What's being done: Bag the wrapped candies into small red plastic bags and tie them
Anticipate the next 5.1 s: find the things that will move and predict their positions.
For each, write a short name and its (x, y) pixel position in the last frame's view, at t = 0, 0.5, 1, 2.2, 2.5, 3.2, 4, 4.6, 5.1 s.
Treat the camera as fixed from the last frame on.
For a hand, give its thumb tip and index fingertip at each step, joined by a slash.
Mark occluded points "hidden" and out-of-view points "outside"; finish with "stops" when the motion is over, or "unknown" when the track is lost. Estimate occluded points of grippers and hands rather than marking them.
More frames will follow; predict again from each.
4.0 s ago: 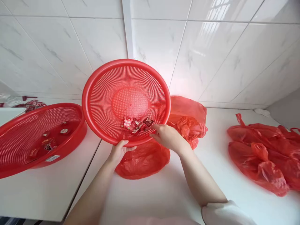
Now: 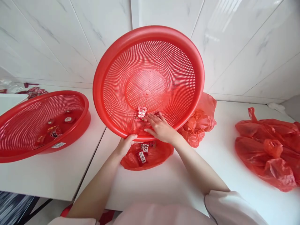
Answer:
large red plastic colander: (148, 83) (134, 84) (141, 87) (146, 91) (147, 90) (138, 93) (131, 89) (130, 89) (129, 83)
pink and white wrapped candy: (142, 112) (142, 112) (142, 112) (145, 120) (146, 131) (158, 133) (146, 139) stops
dark red wrapped candy: (159, 116) (159, 116) (152, 118) hidden hidden (160, 150) stops
small red and gold candy: (147, 118) (151, 134) (154, 156) stops
left hand: (137, 133)/(140, 126) (134, 132)/(140, 127) (135, 132)/(140, 125) (137, 134)/(142, 126) (137, 134)/(141, 127) (133, 132)/(138, 129) (130, 130)/(134, 126) (129, 129)/(133, 128) (121, 128)/(126, 124)
right hand: (146, 129)/(145, 118) (149, 137)/(143, 134) (148, 134)/(148, 124) (148, 129)/(143, 125) (146, 143)/(140, 128) (152, 125)/(148, 115) (152, 126)/(147, 128) (178, 110)/(184, 122) (168, 124)/(162, 116)

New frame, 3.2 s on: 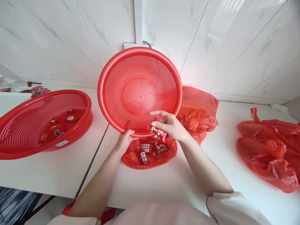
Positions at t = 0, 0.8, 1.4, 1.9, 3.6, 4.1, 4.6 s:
large red plastic colander: (140, 92) (133, 88) (133, 88) (131, 82) outside (27, 149) (43, 129)
pink and white wrapped candy: (159, 133) (147, 138) (147, 138) (147, 138) (147, 138) (147, 138) hidden
left hand: (135, 131)/(139, 128) (132, 128)/(136, 125) (131, 128)/(135, 127) (123, 127)/(128, 122) unknown
right hand: (154, 124)/(150, 114) (154, 124)/(149, 127) (181, 109)/(186, 121) (170, 124)/(164, 115) (111, 162)/(112, 145) unknown

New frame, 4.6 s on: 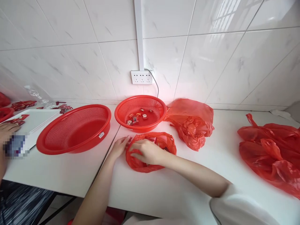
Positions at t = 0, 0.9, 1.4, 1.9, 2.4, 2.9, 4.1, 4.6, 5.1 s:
small red plastic bag: (151, 152) (155, 136) (164, 141) (167, 142) (156, 126) (163, 145) (158, 142) (157, 142) (161, 134)
right hand: (133, 155)/(130, 154) (189, 120)/(193, 125) (155, 143)/(158, 141) (169, 127)/(170, 121) (202, 107)/(200, 105) (176, 127)/(171, 124) (165, 139)/(160, 120) (163, 142)/(157, 125) (174, 119)/(173, 130)

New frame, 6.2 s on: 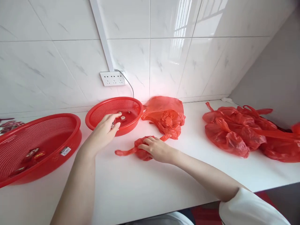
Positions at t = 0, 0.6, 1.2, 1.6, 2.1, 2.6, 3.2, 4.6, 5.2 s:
small red plastic bag: (145, 148) (253, 113) hidden hidden hidden hidden hidden hidden hidden
small red plastic bag: hidden hidden hidden (149, 114) (151, 141) (151, 124) (132, 111) (150, 124) (132, 120)
bunch of spare red plastic bags: (165, 116) (165, 116) (163, 114) (155, 111) (155, 108) (180, 90) (163, 105) stops
left hand: (120, 122)/(122, 115) (110, 125)/(113, 120) (111, 131)/(115, 127) (130, 130)/(130, 127) (146, 137)/(143, 138) (127, 120)/(129, 121) (120, 117)/(124, 119) (126, 129)/(127, 134) (118, 115)/(118, 128)
right hand: (148, 155)/(139, 149) (249, 110)/(252, 112) (165, 121)/(166, 116) (164, 109)/(163, 106) (171, 101)/(171, 103) (199, 93)/(200, 87) (156, 118)/(154, 118) (159, 114)/(159, 111) (146, 140)/(136, 133)

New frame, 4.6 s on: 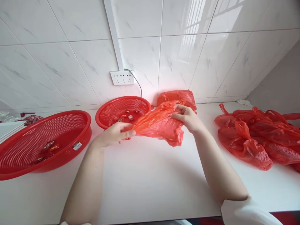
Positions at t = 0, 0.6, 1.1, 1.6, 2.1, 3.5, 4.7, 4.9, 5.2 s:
red plastic colander: (123, 113) (123, 113) (123, 113) (123, 113) (123, 113) (123, 113) (130, 111) (130, 112) (128, 111)
small red plastic bag: (159, 124) (140, 122) (143, 127) (152, 122) (145, 134) (143, 155) (137, 156) stops
left hand: (135, 129)/(135, 134) (127, 114)/(126, 127) (131, 114)/(135, 128) (144, 129)/(145, 120) (119, 124)/(121, 117) (131, 142)/(136, 145) (131, 144)/(137, 140) (131, 143)/(137, 139) (129, 142)/(134, 138)
right hand: (169, 114)/(168, 112) (154, 141)/(144, 133) (145, 144)/(141, 127) (150, 135)/(148, 129) (158, 135)/(158, 128) (159, 155)/(153, 144) (146, 137)/(143, 129) (147, 140)/(147, 134) (151, 138)/(145, 135)

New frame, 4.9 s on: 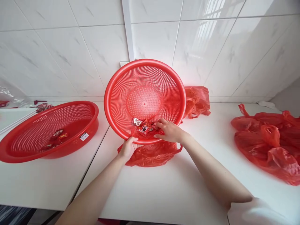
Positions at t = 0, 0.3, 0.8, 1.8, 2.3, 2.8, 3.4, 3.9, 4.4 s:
red plastic colander: (145, 101) (142, 100) (134, 101) (139, 95) (145, 94) (136, 96) (142, 94) (138, 98) (149, 97)
red candy with black and white print: (144, 128) (144, 128) (144, 128) (144, 128) (144, 131) (154, 124) (149, 158) stops
left hand: (138, 138)/(145, 134) (136, 136)/(142, 132) (134, 135)/(139, 133) (136, 136)/(141, 133) (138, 139)/(143, 133) (134, 134)/(139, 130) (137, 137)/(142, 131) (134, 134)/(139, 131) (139, 138)/(145, 133)
right hand: (155, 135)/(155, 129) (160, 134)/(153, 131) (158, 133)/(154, 136) (154, 134)/(146, 132) (148, 148)/(141, 128) (153, 126)/(151, 125) (153, 128)/(150, 125) (157, 130)/(149, 130) (148, 139)/(141, 132)

